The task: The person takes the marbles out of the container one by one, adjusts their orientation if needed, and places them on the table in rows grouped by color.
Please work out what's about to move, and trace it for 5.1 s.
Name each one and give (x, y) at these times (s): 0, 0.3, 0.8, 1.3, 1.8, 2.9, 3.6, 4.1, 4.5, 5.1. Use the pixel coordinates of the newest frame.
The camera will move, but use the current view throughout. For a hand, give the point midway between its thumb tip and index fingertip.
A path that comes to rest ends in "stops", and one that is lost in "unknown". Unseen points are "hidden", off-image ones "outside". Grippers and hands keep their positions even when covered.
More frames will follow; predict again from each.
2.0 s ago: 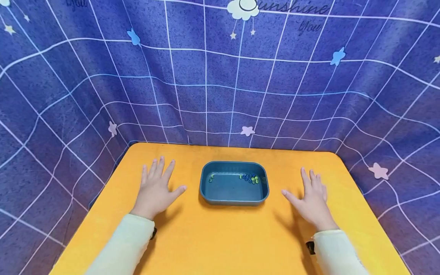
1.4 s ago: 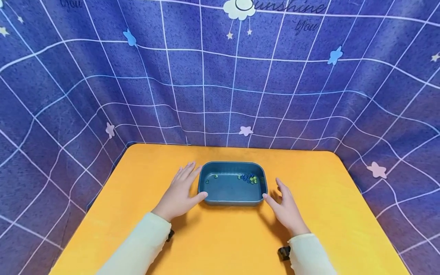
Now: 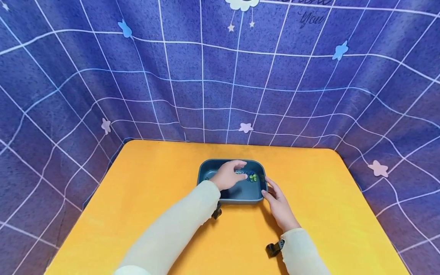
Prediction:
yellow-green glass marble: hidden hidden hidden (241, 175) (240, 174) (253, 182) (254, 201) (256, 216) (254, 218) (254, 219)
left hand: (242, 169) (238, 171) (238, 172) (237, 175) (234, 176) (249, 181) (251, 201) (252, 214) (251, 217) (252, 219)

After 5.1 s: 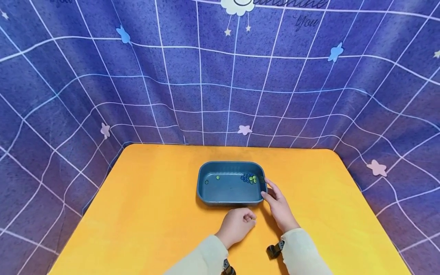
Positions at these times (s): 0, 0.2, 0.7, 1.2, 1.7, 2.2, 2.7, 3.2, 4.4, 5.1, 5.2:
left hand: (252, 221) (251, 222) (252, 221) (250, 220) (254, 204) (257, 186) (256, 181) (252, 182) (249, 184) (254, 181) (254, 182)

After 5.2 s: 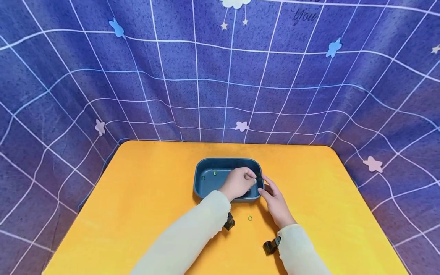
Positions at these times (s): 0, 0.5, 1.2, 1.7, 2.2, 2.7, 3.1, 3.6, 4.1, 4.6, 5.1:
yellow-green glass marble: (256, 179) (248, 191) (247, 213) (243, 214) stops
left hand: (251, 179) (245, 191) (242, 212) (239, 213) (239, 215) (239, 215) (238, 214) (239, 213) (248, 208) (251, 185) (254, 175)

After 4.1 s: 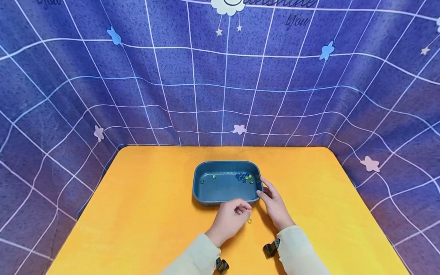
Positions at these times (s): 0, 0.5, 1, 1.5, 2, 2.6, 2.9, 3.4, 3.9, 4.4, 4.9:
yellow-green glass marble: hidden hidden hidden hidden hidden hidden (252, 182) (254, 183) (254, 183) (247, 190) (237, 209)
left hand: (247, 210) (249, 187) (253, 177) (250, 179) (251, 181) (249, 187) (250, 187) (250, 184) (250, 184) (244, 190) (234, 209)

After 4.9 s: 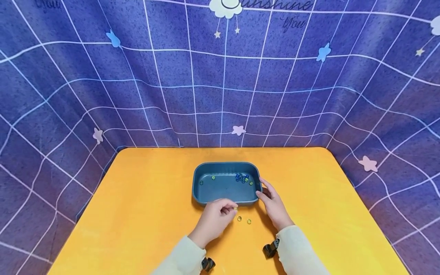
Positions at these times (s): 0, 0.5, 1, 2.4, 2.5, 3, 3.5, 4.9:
yellow-green glass marble: (236, 209) (234, 217) (232, 218) hidden hidden (232, 219) stops
left hand: (233, 210) (231, 217) (229, 218) (232, 216) (236, 214) (244, 186) (250, 177) (249, 184)

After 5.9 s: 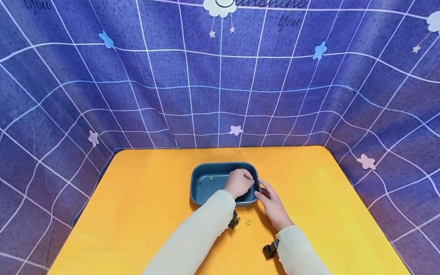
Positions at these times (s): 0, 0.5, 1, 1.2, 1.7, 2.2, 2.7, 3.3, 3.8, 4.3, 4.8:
yellow-green glass marble: (253, 181) (251, 186) (245, 196) (240, 202) (229, 211) (224, 218) stops
left hand: (249, 181) (247, 186) (241, 197) (237, 201) (226, 212) (221, 218) (217, 219) (219, 221) (219, 219) (230, 203) (244, 184)

